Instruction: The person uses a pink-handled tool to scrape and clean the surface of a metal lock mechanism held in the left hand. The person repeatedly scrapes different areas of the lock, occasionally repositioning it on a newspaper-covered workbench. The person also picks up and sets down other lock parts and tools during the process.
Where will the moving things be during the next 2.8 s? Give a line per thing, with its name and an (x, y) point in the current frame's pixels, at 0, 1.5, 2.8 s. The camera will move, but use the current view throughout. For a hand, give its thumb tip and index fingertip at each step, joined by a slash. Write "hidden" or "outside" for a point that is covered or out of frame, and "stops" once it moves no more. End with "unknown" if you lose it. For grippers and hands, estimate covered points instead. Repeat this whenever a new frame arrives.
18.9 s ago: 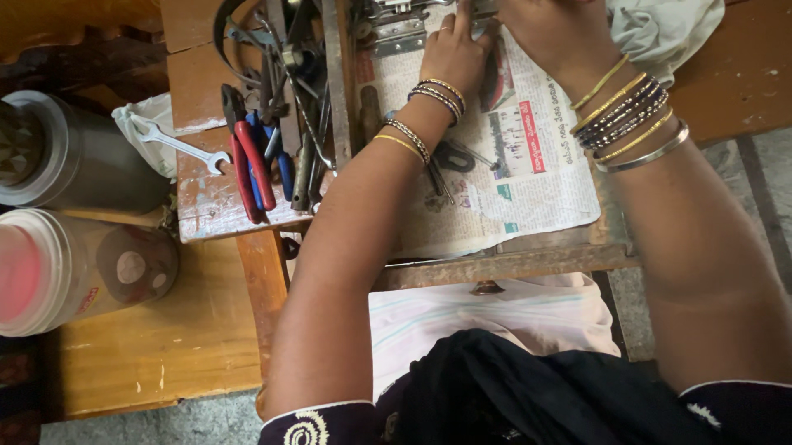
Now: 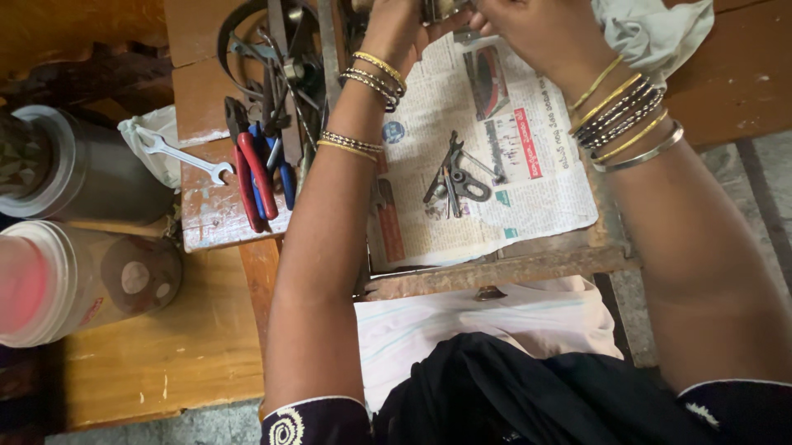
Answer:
right hand: outside/(478, 10) outside outside

